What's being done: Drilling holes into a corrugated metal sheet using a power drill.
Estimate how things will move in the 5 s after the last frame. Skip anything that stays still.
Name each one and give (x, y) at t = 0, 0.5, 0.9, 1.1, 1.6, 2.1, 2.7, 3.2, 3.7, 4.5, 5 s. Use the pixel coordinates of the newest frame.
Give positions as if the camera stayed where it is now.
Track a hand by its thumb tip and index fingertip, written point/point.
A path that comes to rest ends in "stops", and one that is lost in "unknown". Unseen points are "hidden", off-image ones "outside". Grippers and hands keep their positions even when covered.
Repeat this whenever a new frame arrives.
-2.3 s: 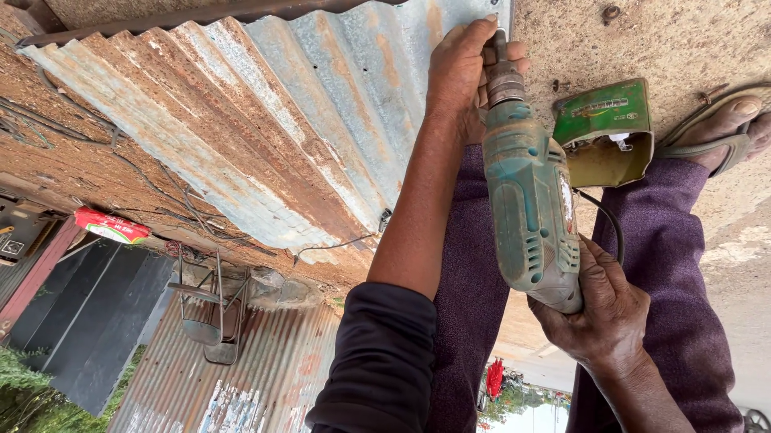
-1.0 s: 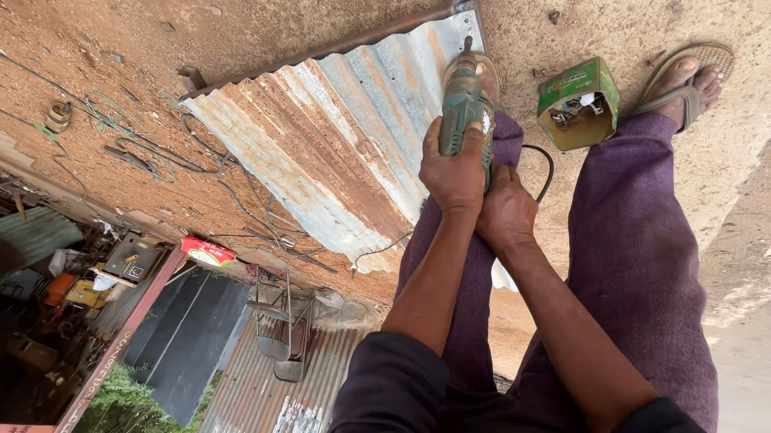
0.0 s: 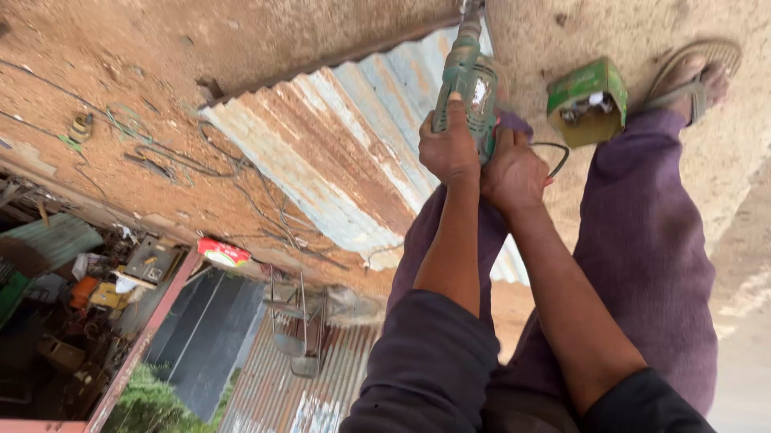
teal power drill: (466, 90) (577, 95) (607, 105) (596, 121) (598, 101) (592, 137) (601, 148) (570, 159) (550, 155) (527, 145) (518, 139)
small silver screw: hidden hidden hidden hidden hidden (503, 40) (523, 38) hidden hidden hidden (483, 41)
left hand: (456, 97)/(437, 115) (416, 15)/(420, 31) unknown
right hand: (474, 159)/(501, 136) (571, 165)/(605, 135) (596, 190)/(617, 157) (585, 178)/(616, 138) (583, 175)/(620, 132) (584, 216)/(603, 190) (601, 230)/(627, 191) (586, 231)/(610, 181) (567, 225)/(588, 175) (538, 212)/(560, 166) (532, 202)/(556, 166)

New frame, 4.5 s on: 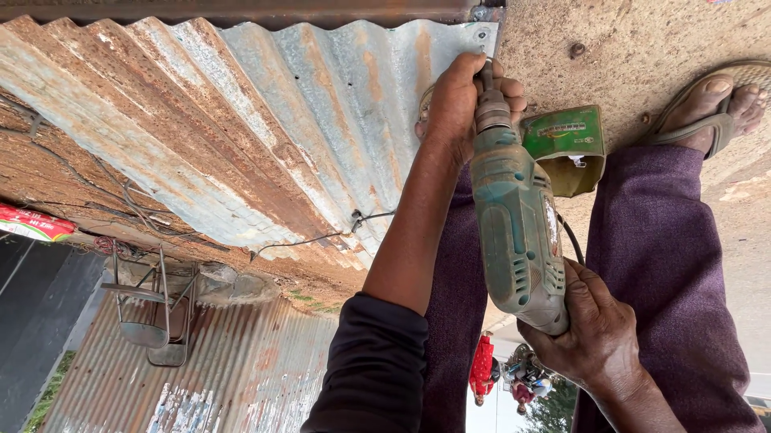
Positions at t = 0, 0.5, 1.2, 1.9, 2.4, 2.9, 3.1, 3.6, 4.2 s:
teal power drill: (516, 216) (508, 210) (494, 179) (508, 169) (510, 161) (510, 160) (513, 159) (519, 161) (513, 157)
small silver screw: hidden (484, 59) (513, 51) (539, 42) (535, 41) (533, 40) (528, 42) (540, 46) (536, 41)
left hand: (477, 56)/(500, 68) (444, 114)/(458, 112) (494, 199)/(456, 177) (505, 184)/(468, 166) (510, 174)/(472, 158) (507, 171)/(470, 155) (512, 174)/(472, 158) (520, 171)/(479, 154) (513, 165)/(475, 147)
right hand: (520, 310)/(558, 258) (517, 302)/(556, 259) (495, 280)/(531, 251) (495, 267)/(541, 226) (500, 263)/(539, 230) (496, 260)/(538, 229) (505, 258)/(545, 234) (497, 269)/(544, 235) (496, 257)/(538, 224)

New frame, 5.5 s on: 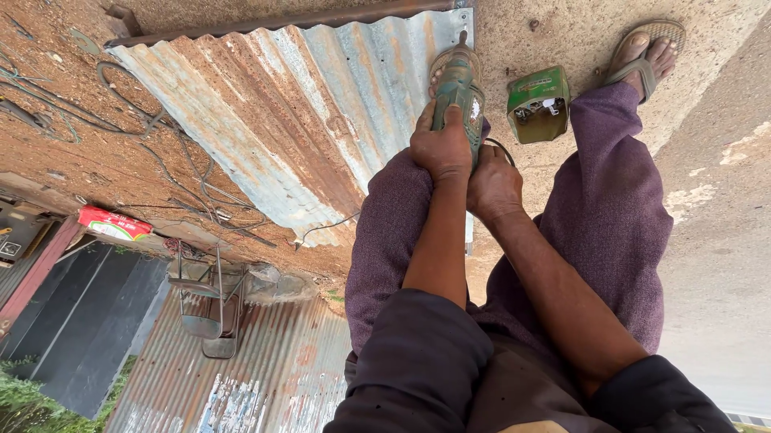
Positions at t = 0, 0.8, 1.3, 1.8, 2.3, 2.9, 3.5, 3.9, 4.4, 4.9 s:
teal power drill: (459, 102) (460, 101) (459, 103) (457, 108) (460, 108) (463, 124) (460, 103) (459, 111) (457, 109) (451, 106)
left hand: (453, 106)/(435, 102) (449, 107)/(435, 100) (450, 106)/(435, 101) (448, 110)/(433, 104) (450, 116)/(435, 108) (448, 126)/(448, 124) (441, 102)/(438, 104) (437, 113)/(433, 108) (435, 113)/(426, 110) (436, 113)/(424, 109)
right hand: (451, 181)/(483, 154) (451, 179)/(483, 160) (452, 179)/(482, 161) (447, 183)/(479, 155) (444, 201)/(482, 157) (456, 188)/(478, 163) (453, 179)/(473, 151) (452, 183)/(475, 163) (456, 188)/(476, 165) (448, 185)/(475, 159)

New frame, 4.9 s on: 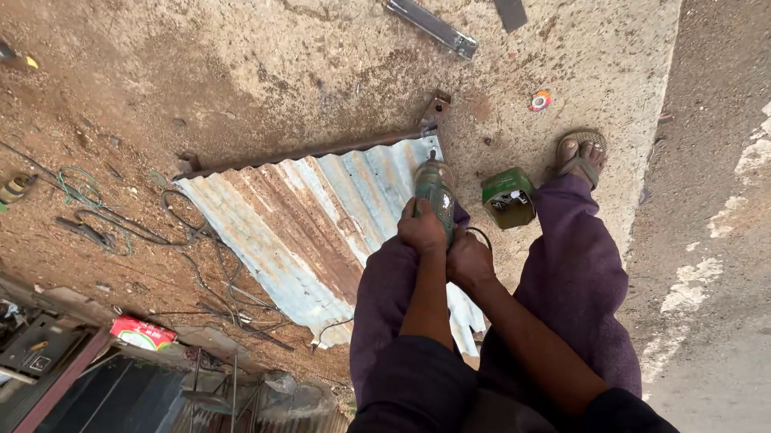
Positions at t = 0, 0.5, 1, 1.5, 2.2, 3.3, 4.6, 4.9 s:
left hand: (422, 201)/(414, 198) (414, 199)/(412, 197) (420, 201)/(418, 196) (416, 199)/(417, 193) (426, 195)/(424, 189) stops
right hand: (438, 257)/(459, 235) (434, 256)/(456, 235) (439, 260)/(460, 230) (440, 252)/(462, 225) (443, 253)/(470, 228) (441, 252)/(467, 231) (445, 251)/(469, 233) (449, 239)/(468, 221)

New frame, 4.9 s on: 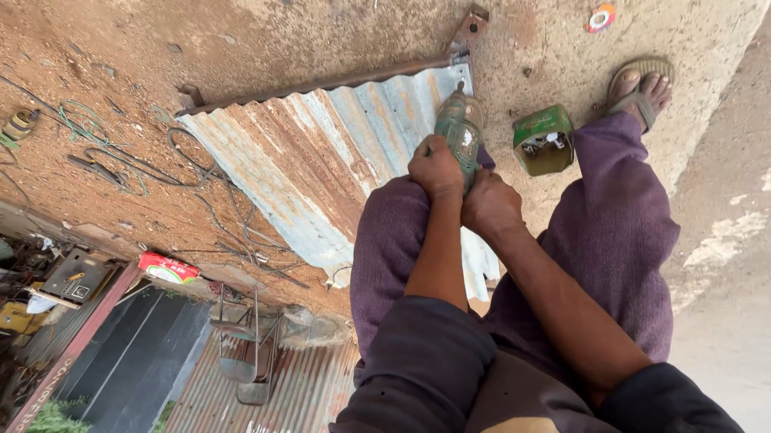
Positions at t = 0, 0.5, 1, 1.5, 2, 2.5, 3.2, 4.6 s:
left hand: (436, 135)/(434, 132) (448, 146)/(436, 139) (451, 144)/(443, 135) (451, 141)/(438, 132) (448, 142)/(440, 136) (445, 144)/(437, 137) (442, 141)/(435, 133) (435, 129)/(431, 125)
right hand: (461, 195)/(484, 175) (455, 205)/(482, 186) (460, 206)/(486, 188) (459, 205)/(483, 186) (457, 206)/(484, 186) (451, 211)/(483, 188) (450, 207)/(482, 184) (455, 191)/(486, 175)

